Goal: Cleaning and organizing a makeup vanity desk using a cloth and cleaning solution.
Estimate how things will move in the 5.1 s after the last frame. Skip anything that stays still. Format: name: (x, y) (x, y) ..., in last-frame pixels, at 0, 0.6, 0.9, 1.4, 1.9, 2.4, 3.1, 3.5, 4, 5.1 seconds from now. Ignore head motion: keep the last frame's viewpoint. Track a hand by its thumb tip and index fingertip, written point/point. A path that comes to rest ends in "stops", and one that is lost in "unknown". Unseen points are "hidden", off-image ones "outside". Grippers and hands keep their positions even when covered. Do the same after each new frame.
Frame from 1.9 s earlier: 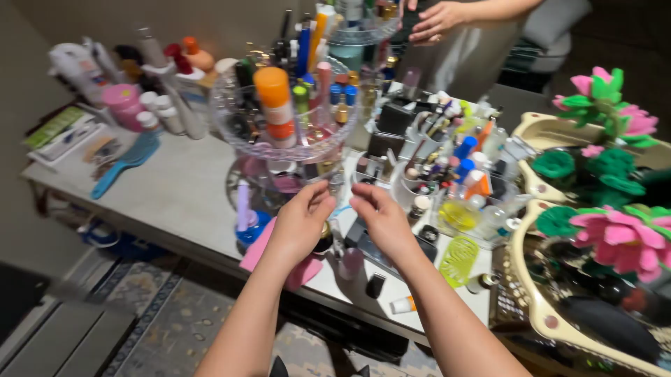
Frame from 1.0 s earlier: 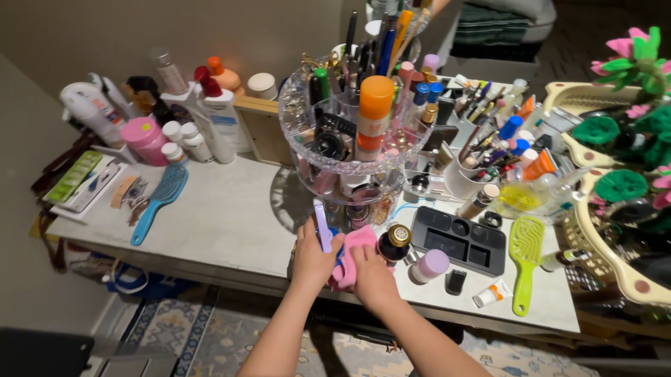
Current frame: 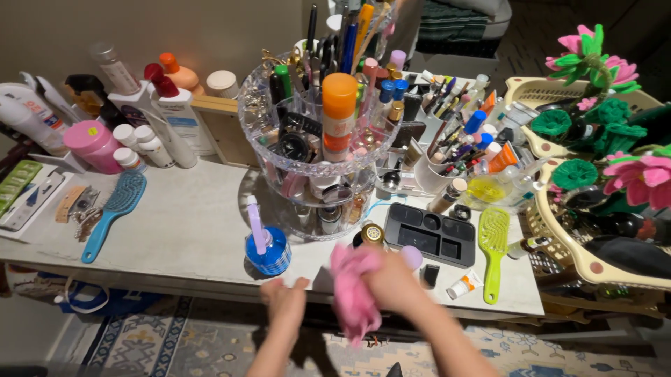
pink cloth: (354, 290) (478, 244) (470, 242) (464, 240) (467, 238) (484, 244) (476, 193) (479, 223) (463, 230) (480, 238)
black compartment tray: (430, 235) (430, 235) (419, 226) (417, 223) (420, 222) (432, 215) (493, 206) (453, 193) (464, 189) (457, 204)
left hand: (305, 279)/(279, 281) (412, 206)/(403, 197) (403, 215)/(398, 216) (404, 206)/(390, 206) (403, 202)/(382, 201) (417, 185)/(402, 195) (427, 169)/(422, 187) (413, 155)/(406, 176) (431, 150)/(417, 171) (447, 162)/(424, 178)
right hand: (369, 272)/(352, 262) (488, 232)/(480, 222) (479, 237)/(475, 227) (472, 235)/(470, 224) (474, 233)/(472, 224) (484, 214)/(487, 218) (450, 203)/(450, 182) (465, 225)/(461, 211) (454, 225)/(440, 219) (466, 217)/(459, 202)

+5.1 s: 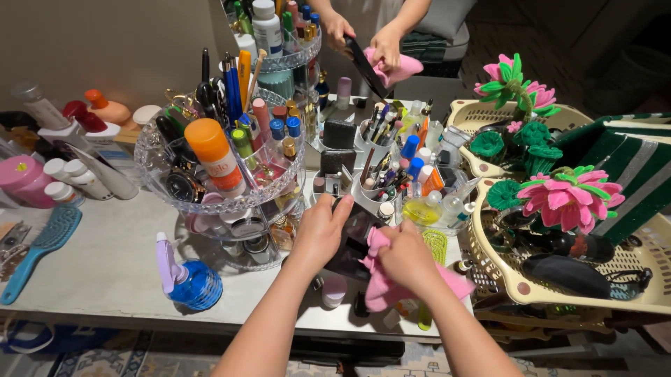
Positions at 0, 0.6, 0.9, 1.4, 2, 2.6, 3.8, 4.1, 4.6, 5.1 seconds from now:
pink cloth: (386, 274) (411, 249) (415, 245) (425, 240) (393, 280) (444, 260) (381, 274) (359, 278) (449, 296) (441, 329)
black compartment tray: (356, 241) (363, 235) (362, 232) (362, 240) (367, 227) (367, 231) (369, 226) (373, 228) (359, 234) (363, 248)
left hand: (349, 198)/(333, 214) (335, 186)/(324, 204) (329, 182)/(320, 201) (330, 183)/(319, 205) (326, 177)/(319, 198) (340, 178)/(328, 198) (340, 183)/(330, 203) (338, 187)/(329, 207) (315, 188)/(310, 210) (331, 204)/(318, 217)
right hand: (385, 250)/(380, 234) (415, 248)/(404, 230) (417, 256)/(406, 232) (424, 258)/(407, 233) (399, 260)/(392, 252) (399, 267)/(390, 255) (384, 265)/(374, 248) (365, 268)/(355, 249) (453, 257)/(449, 255) (424, 285)/(429, 295)

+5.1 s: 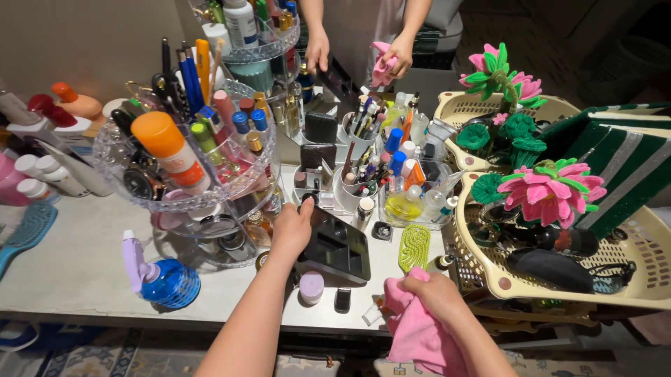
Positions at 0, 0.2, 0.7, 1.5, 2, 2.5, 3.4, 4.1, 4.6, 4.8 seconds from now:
pink cloth: (419, 327) (418, 323) (404, 306) (404, 302) (402, 299) (402, 281) (294, 261) (289, 241) (283, 244) (278, 247)
clear tiered rotating cosmetics organizer: (194, 171) (194, 171) (194, 171) (194, 171) (194, 171) (194, 171) (194, 171) (208, 171) stops
left hand: (310, 200)/(297, 212) (311, 199)/(301, 213) (308, 212)/(301, 219) (314, 229)/(305, 220) (310, 227)/(303, 223) (312, 221)/(305, 212) (210, 237)/(201, 228) (143, 187)/(157, 187) (147, 183)/(160, 185) (146, 182)/(161, 186)
right hand: (403, 282)/(409, 292) (403, 281)/(407, 290) (386, 267)/(389, 276) (387, 265)/(387, 275) (385, 262)/(387, 272) (395, 238)/(390, 245) (282, 217)/(279, 201) (269, 192)/(274, 178) (269, 195)/(271, 185) (265, 195)/(264, 183)

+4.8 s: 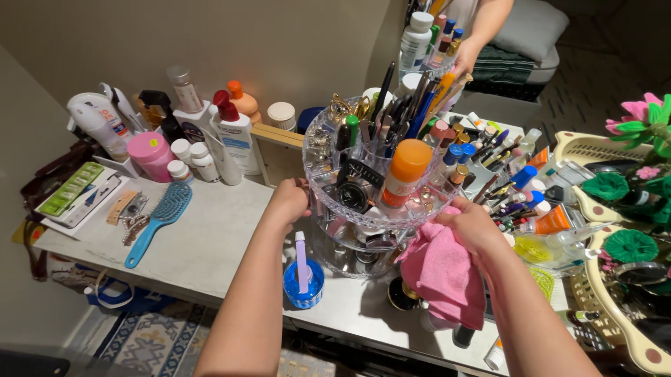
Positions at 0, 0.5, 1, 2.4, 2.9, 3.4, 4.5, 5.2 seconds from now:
pink cloth: (442, 272) (442, 272) (435, 276) (548, 298) (563, 279) (576, 278) (558, 252) (550, 278)
dark bottle with gold cap: (404, 293) (404, 293) hidden (428, 286) (424, 282) (419, 278) stops
small dark round perfume bottle: (448, 220) (448, 220) (448, 220) (448, 220) (448, 220) hidden (538, 238) (558, 273)
left hand: (311, 184)/(320, 189) (312, 185)/(318, 189) (303, 184)/(310, 190) (432, 301)/(428, 269) (433, 272)/(431, 256) (447, 228)/(431, 212) (568, 251)/(556, 226) (586, 279)/(552, 230)
right hand: (434, 218)/(428, 205) (432, 222)/(427, 206) (427, 226)/(424, 209) (599, 254)/(586, 254) (604, 234)/(588, 235) (609, 228)/(586, 231) (548, 222)/(542, 216) (550, 239)/(535, 232)

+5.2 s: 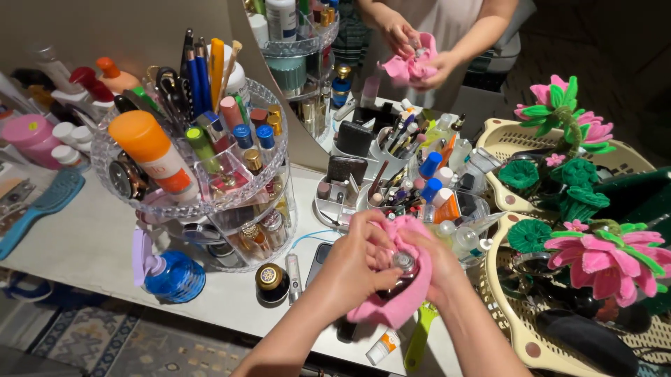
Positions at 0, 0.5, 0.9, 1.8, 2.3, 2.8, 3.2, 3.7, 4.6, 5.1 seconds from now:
pink cloth: (398, 278) (358, 204) (299, 152) (264, 116) (349, 149) (354, 153) (340, 154) (344, 178) (329, 199) (378, 216)
small dark round perfume bottle: (398, 272) (404, 239) (380, 214) (387, 207) (391, 204) (388, 203) (379, 206) (381, 208) (357, 221) (321, 199)
left hand: (402, 281)/(382, 226) (409, 235)/(406, 204) (391, 212)/(384, 200) (382, 187)/(383, 183) (365, 174)/(358, 168) (375, 197)/(370, 181) (368, 207)/(370, 191) (368, 215)/(377, 187) (363, 230)/(356, 215) (325, 206)/(316, 189)
right hand: (401, 235)/(393, 227) (419, 215)/(407, 212) (401, 197)/(386, 198) (377, 205)/(371, 195) (404, 212)/(395, 202) (395, 215)/(392, 201) (387, 221)/(386, 211) (395, 220)/(390, 213) (373, 239)/(372, 233) (416, 240)/(417, 235)

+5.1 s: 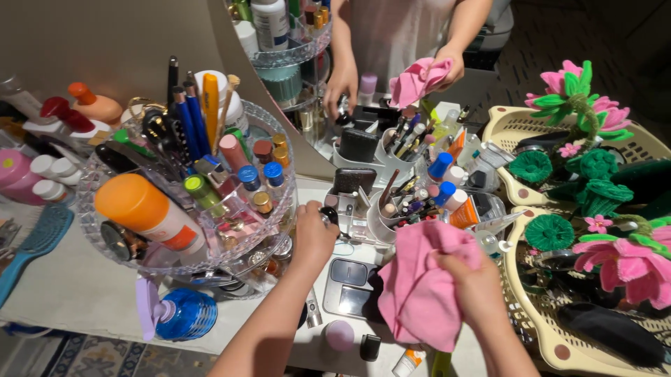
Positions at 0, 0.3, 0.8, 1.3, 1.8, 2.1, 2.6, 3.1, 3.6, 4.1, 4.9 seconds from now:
pink cloth: (425, 285) (468, 281) (405, 296) (366, 281) stops
small dark round perfume bottle: (328, 217) (335, 209) (331, 217) (324, 214) (330, 213) (340, 218) (340, 225) (342, 222) (342, 216) (343, 218) hidden
thin metal tweezers: hidden hidden hidden hidden (353, 237) (363, 239) (363, 243) stops
left hand: (334, 225)/(322, 208) (338, 220)/(323, 197) (336, 226)/(320, 207) (328, 225)/(313, 204) (334, 225)/(322, 204) (342, 233)/(332, 216) (349, 241)/(331, 218) (347, 237)/(332, 217) (348, 234)/(338, 210) (329, 227)/(337, 214) (330, 230)/(339, 217)
right hand: (437, 258)/(436, 250) (466, 262)/(463, 252) (376, 262)/(377, 261) (346, 244)/(345, 238) (368, 249)/(374, 246) (373, 250)/(380, 246) (371, 255)/(380, 247) (372, 255)/(382, 248) stops

